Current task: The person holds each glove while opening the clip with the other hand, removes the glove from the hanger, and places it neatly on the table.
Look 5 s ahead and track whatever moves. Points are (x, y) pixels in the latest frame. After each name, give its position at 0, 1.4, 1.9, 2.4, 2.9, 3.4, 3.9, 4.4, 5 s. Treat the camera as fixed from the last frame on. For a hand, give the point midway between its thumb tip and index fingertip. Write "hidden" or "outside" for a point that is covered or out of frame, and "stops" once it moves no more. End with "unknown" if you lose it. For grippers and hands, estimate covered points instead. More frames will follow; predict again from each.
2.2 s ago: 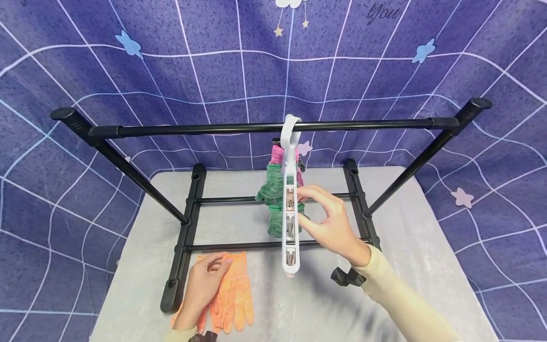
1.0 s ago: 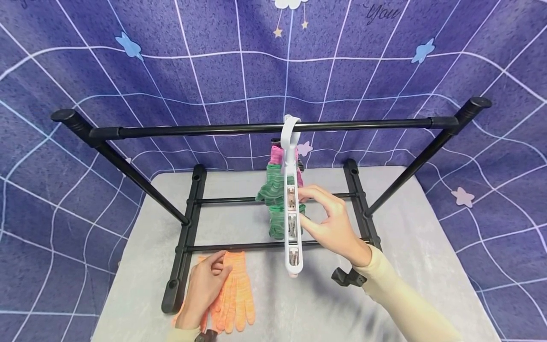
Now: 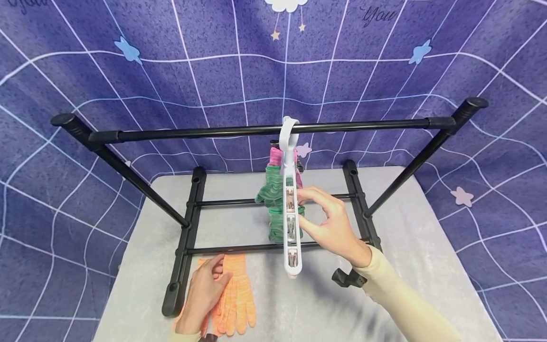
left hand: (221, 264) (224, 255) (236, 246) (246, 232) (255, 223) (266, 215) (273, 215) stops

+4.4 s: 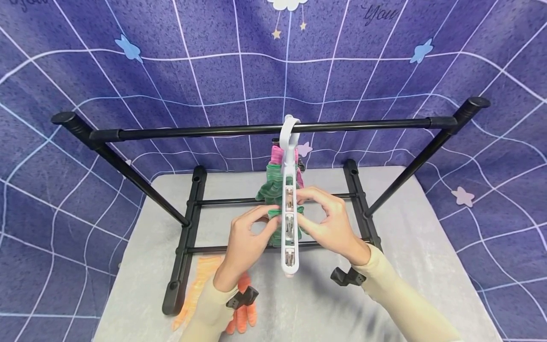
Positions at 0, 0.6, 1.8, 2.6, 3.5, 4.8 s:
green knit glove: (279, 227) (279, 229) (283, 232) (285, 233) (279, 239) (270, 251)
left hand: (276, 214) (276, 214) (279, 215) (279, 217) (273, 225) (260, 238)

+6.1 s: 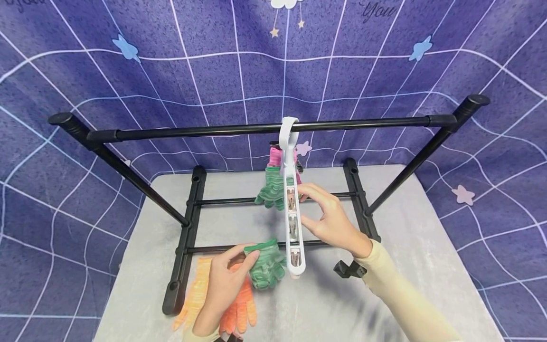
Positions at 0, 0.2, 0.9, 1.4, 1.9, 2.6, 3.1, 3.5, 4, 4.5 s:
green knit glove: (268, 264) (267, 267) (269, 275) (269, 278) (268, 279) (267, 290) (265, 288) stops
left hand: (252, 250) (251, 251) (251, 260) (253, 265) (252, 270) (258, 271) (258, 268) (253, 260) stops
right hand: (286, 203) (290, 195) (291, 168) (283, 165) (275, 164) (276, 162) stops

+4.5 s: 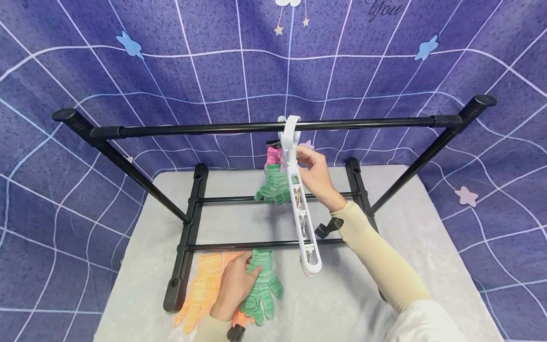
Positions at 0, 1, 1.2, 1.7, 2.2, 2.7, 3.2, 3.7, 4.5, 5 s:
left hand: (254, 261) (249, 260) (248, 260) (246, 262) (241, 260) (239, 252) (246, 240) (251, 220) (262, 173) (270, 170)

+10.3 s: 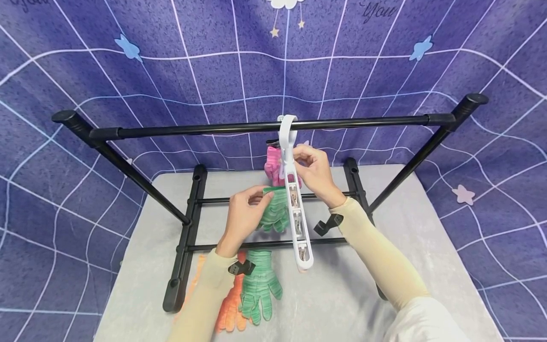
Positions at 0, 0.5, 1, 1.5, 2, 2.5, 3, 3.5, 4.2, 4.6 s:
white clip hanger: (294, 194) (294, 194) (291, 193) (286, 196) (283, 194) (278, 194) (282, 194) (287, 195) (293, 194) (296, 193)
green knit glove: (277, 209) (276, 218) (274, 224) (274, 236) (284, 246) (283, 253) (286, 255) (280, 260) (287, 270) (295, 285)
left hand: (267, 191) (266, 200) (264, 206) (267, 218) (265, 231) (264, 240) (265, 240) (269, 241) (278, 253) (283, 267)
right hand: (281, 159) (282, 160) (282, 161) (283, 161) (284, 162) (284, 163) (286, 164) (295, 145) (286, 147) (286, 147)

